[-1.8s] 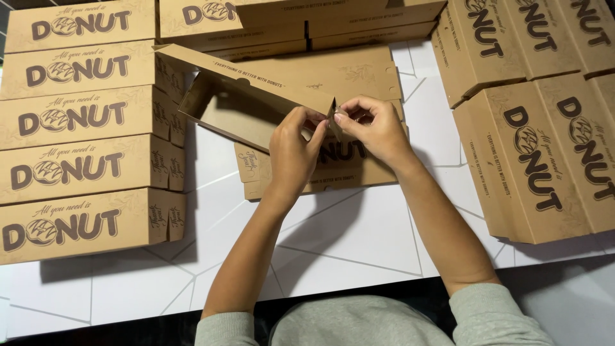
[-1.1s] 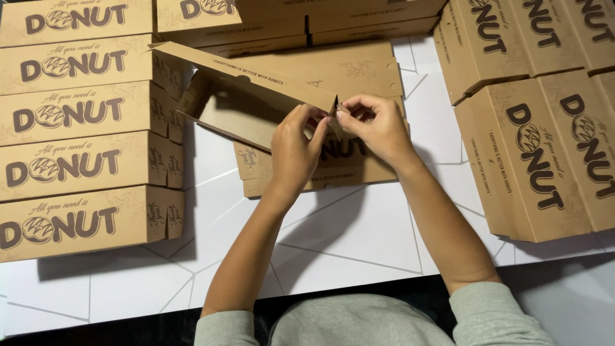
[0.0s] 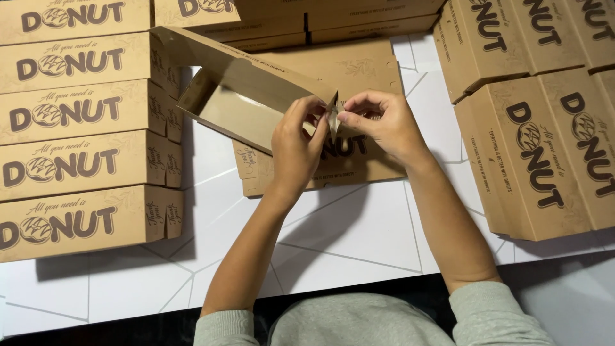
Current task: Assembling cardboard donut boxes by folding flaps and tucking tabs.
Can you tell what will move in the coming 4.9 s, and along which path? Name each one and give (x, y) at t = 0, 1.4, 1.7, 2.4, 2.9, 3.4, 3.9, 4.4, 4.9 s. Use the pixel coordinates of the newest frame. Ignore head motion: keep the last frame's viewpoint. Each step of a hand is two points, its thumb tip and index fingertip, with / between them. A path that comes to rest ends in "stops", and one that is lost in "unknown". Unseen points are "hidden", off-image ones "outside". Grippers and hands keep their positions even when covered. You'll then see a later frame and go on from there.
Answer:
folded brown donut box: (252, 94) (259, 96) (266, 91) (284, 91) (331, 99) (341, 91) (390, 100) (390, 103) (393, 104)
left hand: (327, 116)/(324, 107) (331, 124)/(335, 110) (334, 131)/(340, 116) (307, 111)/(315, 90) (238, 95)/(220, 64) (251, 90)/(255, 85) (309, 114)/(314, 105) (320, 116)/(316, 113) (323, 121)/(319, 119)
right hand: (337, 119)/(342, 108) (346, 120)/(338, 116) (336, 129)/(344, 130) (363, 108)/(366, 81) (433, 73)/(416, 55) (415, 60)/(428, 54) (340, 112)/(345, 100) (330, 114)/(329, 109) (328, 117)/(328, 110)

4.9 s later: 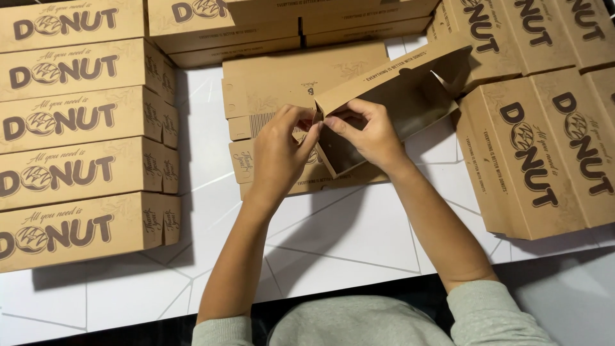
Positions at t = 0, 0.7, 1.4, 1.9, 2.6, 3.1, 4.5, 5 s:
folded brown donut box: (389, 106) (394, 105) (373, 105) (302, 111) (307, 110) (311, 109) (313, 115) (315, 115)
left hand: (319, 123)/(315, 122) (327, 127)/(319, 119) (297, 125)/(287, 91) (211, 110)/(214, 91) (219, 115)/(220, 93) (225, 121)/(233, 92) (284, 112)/(263, 90) (305, 116)/(281, 89)
right hand: (324, 120)/(324, 113) (329, 118)/(329, 109) (327, 135)/(302, 113) (391, 97)/(404, 51) (404, 93)/(389, 67) (407, 99)/(388, 66) (352, 105)/(354, 85) (354, 100)/(362, 80)

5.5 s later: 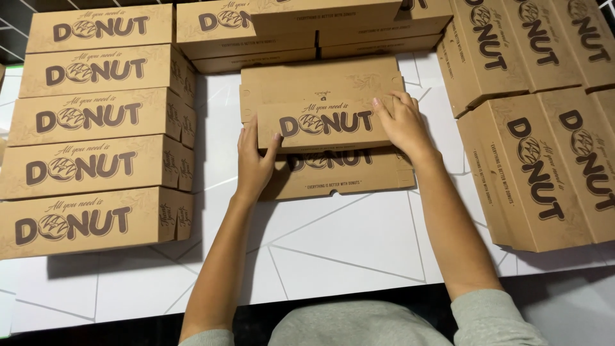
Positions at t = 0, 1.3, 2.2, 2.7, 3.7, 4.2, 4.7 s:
folded brown donut box: (325, 125) (328, 118) outside (612, 29) (595, 26) stops
flat cardboard donut box blank: (329, 168) (329, 168) (329, 168) (329, 168) (329, 168) (330, 122) (346, 84)
left hand: (277, 132)/(256, 110) (260, 138)/(251, 115) (307, 181)/(295, 150) (311, 190)/(296, 153) (311, 196)/(303, 158) (261, 166)/(263, 155) (215, 98)/(221, 95)
right hand: (373, 100)/(385, 103) (399, 130)/(407, 101) outside outside (359, 189)/(357, 173) (420, 160)/(413, 151) (494, 86)/(498, 81)

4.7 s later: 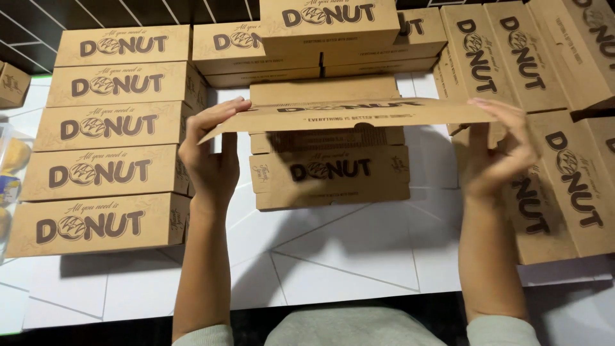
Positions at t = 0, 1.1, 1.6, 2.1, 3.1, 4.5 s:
flat cardboard donut box blank: (341, 113) (328, 139) (325, 144) (323, 130) stops
left hand: (227, 118)/(232, 116) (254, 172)/(242, 158) (255, 208)/(247, 203) (267, 163)/(257, 172) (267, 180)/(268, 170) (264, 182)/(267, 176)
right hand: (477, 111)/(480, 107) (403, 132)/(404, 118) (408, 191)/(414, 193) (395, 153)/(401, 171) (396, 163)/(389, 163) (395, 165)/(396, 165)

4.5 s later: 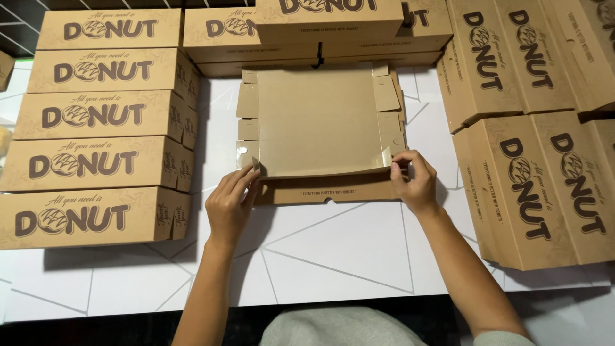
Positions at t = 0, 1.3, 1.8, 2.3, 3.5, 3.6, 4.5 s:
left hand: (256, 178)/(259, 172) (378, 176)/(389, 161) (382, 171)/(389, 158) (381, 175)/(384, 163) (378, 173)/(382, 159) (378, 172)/(384, 159) (377, 175)/(386, 164)
right hand: (394, 163)/(395, 163) (401, 158)/(399, 158) (408, 149)/(410, 165) (399, 157)/(395, 164) (401, 158)/(396, 163) (399, 158)/(395, 163) (391, 158)/(389, 170)

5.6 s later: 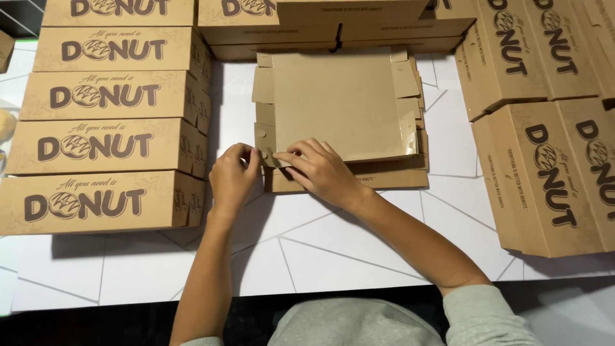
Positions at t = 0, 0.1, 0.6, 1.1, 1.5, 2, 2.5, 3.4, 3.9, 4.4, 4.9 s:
left hand: (255, 150)/(254, 159) (259, 150)/(260, 157) (264, 148)/(271, 154) (262, 150)/(269, 163) (267, 149)/(271, 157) (275, 154)/(269, 147) (273, 152)/(264, 138) (272, 155)/(268, 141) (273, 154)/(269, 142) stops
right hand: (289, 168)/(280, 156) (283, 166)/(273, 153) (284, 166)/(275, 151) (284, 166)/(275, 151) (282, 165)/(274, 151) (306, 152)/(300, 140) (401, 148)/(414, 111) (410, 153)/(402, 117) (411, 150)/(404, 116) (409, 152)/(404, 118) (403, 149)/(402, 117)

